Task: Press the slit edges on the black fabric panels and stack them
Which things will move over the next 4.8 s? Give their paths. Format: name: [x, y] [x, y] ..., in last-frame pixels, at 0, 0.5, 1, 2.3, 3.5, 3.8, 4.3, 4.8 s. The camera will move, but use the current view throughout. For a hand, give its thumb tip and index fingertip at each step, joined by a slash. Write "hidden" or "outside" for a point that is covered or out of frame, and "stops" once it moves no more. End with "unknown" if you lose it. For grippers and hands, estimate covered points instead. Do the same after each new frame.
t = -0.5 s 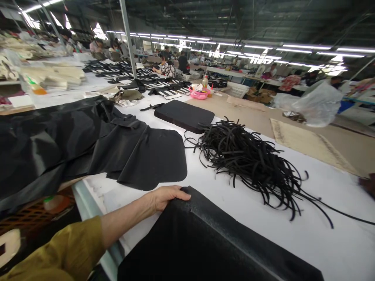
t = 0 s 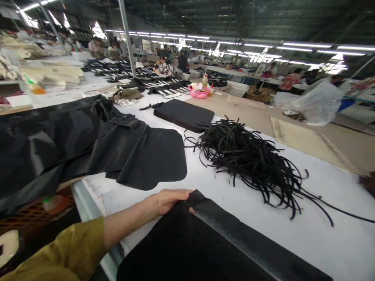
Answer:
black fabric panel with slit: [205, 250] [212, 268] [218, 277] [229, 246] outside stops
thin black strip: hidden hidden hidden hidden [233, 195] [235, 222] [236, 255] [234, 253]
left hand: [190, 195]/[200, 202] [187, 191]/[188, 179] [172, 222]/[192, 215] [173, 192]/[181, 189] [218, 177]/[218, 182] [226, 222]/[230, 225] [197, 223]/[193, 228] [194, 220]/[183, 223]

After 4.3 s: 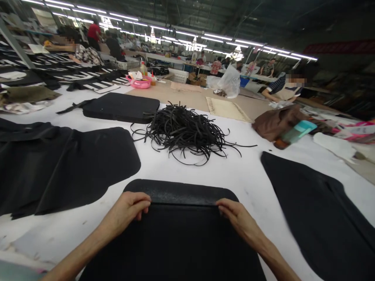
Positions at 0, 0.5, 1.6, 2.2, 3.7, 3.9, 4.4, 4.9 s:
thin black strip: [183, 205] [189, 202] [175, 202] [177, 202] [180, 204] stops
thin black strip: [190, 165] [190, 165] [190, 165] [190, 165] [190, 165] [187, 164] [175, 174] [185, 186]
left hand: [150, 200]/[150, 207] [149, 200]/[141, 208] [143, 198]/[142, 202] [143, 198]/[142, 203] [140, 202]/[151, 198] [161, 183]/[168, 187] [165, 173]/[167, 176] [153, 185]/[154, 190]
right hand: [221, 206]/[216, 208] [223, 208]/[223, 215] [218, 205]/[223, 216] [219, 205]/[224, 215] [220, 198]/[214, 201] [193, 168]/[190, 169] [187, 174]/[185, 177] [218, 192]/[215, 195]

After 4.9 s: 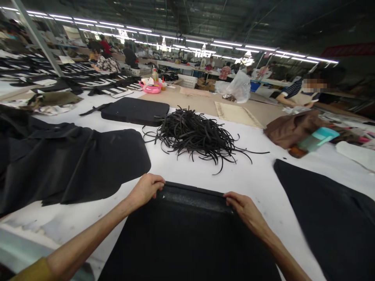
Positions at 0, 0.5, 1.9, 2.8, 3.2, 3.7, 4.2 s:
thin black strip: [194, 189] [200, 198] [203, 200] [204, 202] [204, 201] [201, 199] hidden
left hand: [163, 185]/[164, 190] [165, 191]/[163, 193] [166, 194]/[169, 197] [160, 205]/[176, 196] [160, 204]/[177, 195] [157, 202]/[174, 192] [171, 211]/[189, 194]
right hand: [228, 198]/[224, 201] [233, 205]/[234, 211] [234, 202]/[239, 210] [235, 206]/[237, 212] [234, 206]/[236, 212] [235, 203]/[240, 209] [209, 208]/[198, 197]

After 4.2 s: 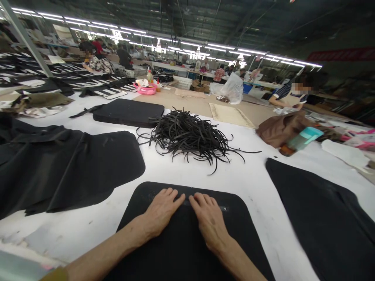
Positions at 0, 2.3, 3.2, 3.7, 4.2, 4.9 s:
left hand: [165, 214]/[183, 196] [206, 211]/[210, 210] [207, 215]/[207, 213] [166, 203]/[170, 204] [167, 205]/[173, 203] [175, 203]/[178, 207]
right hand: [203, 208]/[192, 198] [207, 186]/[207, 187] [226, 201]/[218, 191] [224, 213]/[220, 219] [194, 211]/[186, 208] [185, 206]/[182, 207]

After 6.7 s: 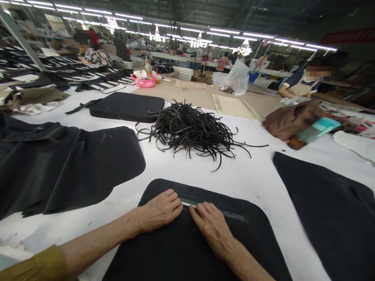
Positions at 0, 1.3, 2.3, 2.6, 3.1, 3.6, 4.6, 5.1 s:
black fabric panel with slit: [190, 238] [195, 242] [188, 244] [189, 243] [187, 246] [187, 245] [185, 232] [186, 233]
left hand: [178, 210]/[181, 207] [166, 211]/[176, 212] [151, 208]/[159, 205] [144, 219]/[164, 203] [140, 209]/[160, 203] [175, 227]/[195, 218] [165, 194]/[169, 199] [169, 194]/[170, 196]
right hand: [197, 216]/[189, 208] [255, 237]/[243, 229] [193, 223]/[183, 209] [191, 223]/[180, 209] [216, 232]/[207, 214] [243, 238]/[227, 218] [186, 201]/[183, 202] [184, 196]/[183, 194]

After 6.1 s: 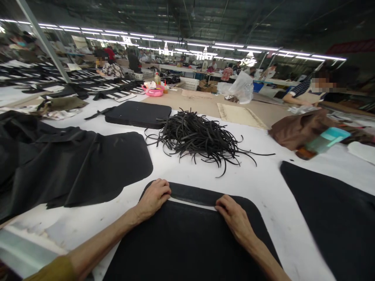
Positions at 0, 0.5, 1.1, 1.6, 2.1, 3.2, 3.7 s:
black fabric panel with slit: [187, 238] [188, 239] [192, 240] [189, 240] [188, 239] [195, 239] [194, 239]
left hand: [168, 195]/[169, 198] [168, 190]/[169, 196] [170, 193]/[176, 187] [176, 207]/[194, 200] [153, 198]/[165, 195] [197, 213]/[210, 205] [196, 214]/[208, 204]
right hand: [217, 206]/[217, 209] [218, 202]/[218, 208] [220, 203]/[219, 207] [221, 204]/[219, 207] [220, 203]/[220, 208] [226, 209]/[225, 203] [232, 212]/[233, 213]

